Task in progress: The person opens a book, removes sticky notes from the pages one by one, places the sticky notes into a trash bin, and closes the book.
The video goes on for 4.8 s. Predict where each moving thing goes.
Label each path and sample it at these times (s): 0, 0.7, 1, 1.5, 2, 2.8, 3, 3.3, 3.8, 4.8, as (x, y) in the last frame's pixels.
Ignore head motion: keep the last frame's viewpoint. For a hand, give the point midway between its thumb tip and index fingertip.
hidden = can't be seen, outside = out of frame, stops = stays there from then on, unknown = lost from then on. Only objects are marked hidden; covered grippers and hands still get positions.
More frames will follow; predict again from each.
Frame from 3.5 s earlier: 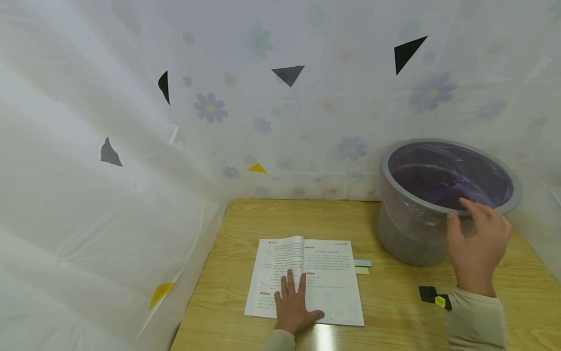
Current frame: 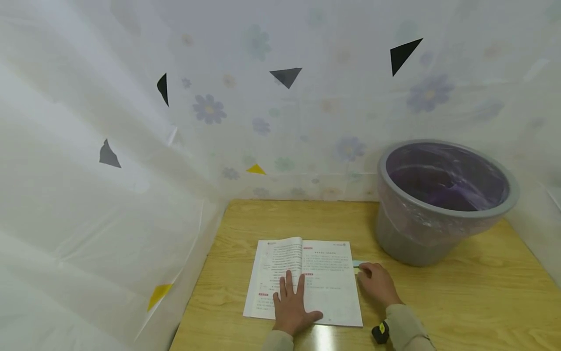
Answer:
right hand: (362, 271) (356, 267) (355, 269) (354, 272) (354, 267) (353, 264) (353, 262) (353, 259) (347, 269) (308, 287)

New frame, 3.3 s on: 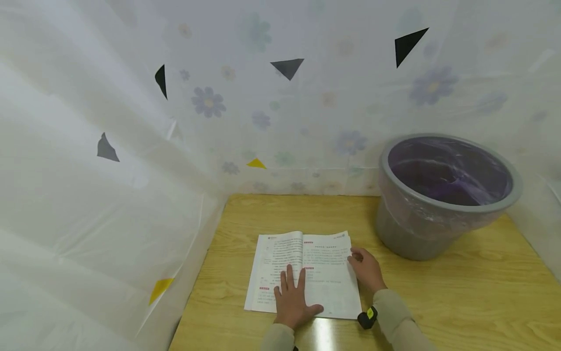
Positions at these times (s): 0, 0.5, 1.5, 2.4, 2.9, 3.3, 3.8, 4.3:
right hand: (354, 254) (347, 264) (309, 281) (313, 301) (315, 300) (315, 306) (314, 315) (316, 311)

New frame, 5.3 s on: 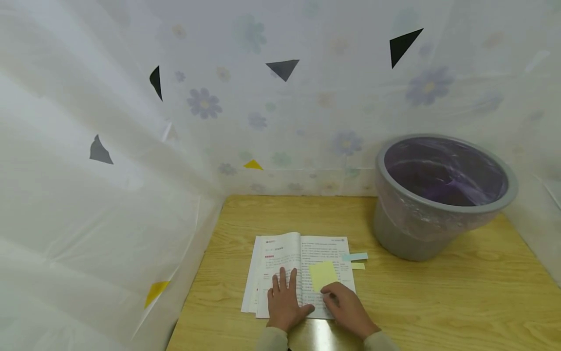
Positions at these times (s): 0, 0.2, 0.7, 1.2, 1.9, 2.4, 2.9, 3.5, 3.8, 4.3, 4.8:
right hand: (325, 295) (325, 290) (335, 273) (331, 266) (331, 266) (326, 262) (327, 263) (327, 267) stops

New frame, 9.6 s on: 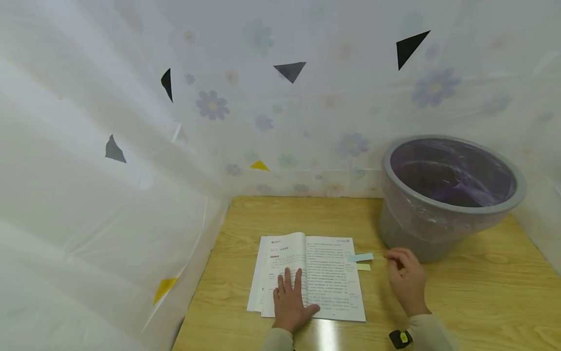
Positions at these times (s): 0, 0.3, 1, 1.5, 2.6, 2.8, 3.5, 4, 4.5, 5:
light blue sticky note strip: (360, 257) (360, 257) (360, 258) (361, 259) (361, 259) (363, 258) (377, 242) (426, 216) (447, 202) (445, 201)
right hand: (392, 255) (377, 261) (372, 256) (369, 260) (371, 260) (371, 260) (389, 243) (441, 218) (460, 201) (457, 204)

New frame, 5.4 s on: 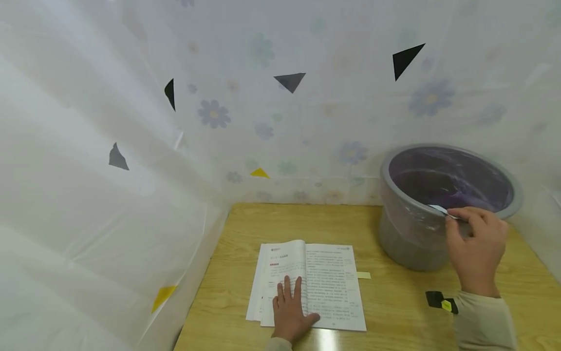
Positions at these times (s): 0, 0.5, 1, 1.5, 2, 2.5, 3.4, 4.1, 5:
right hand: (455, 212) (458, 212) (415, 244) (360, 271) (358, 277) (358, 274) (357, 270) (314, 290) (303, 309)

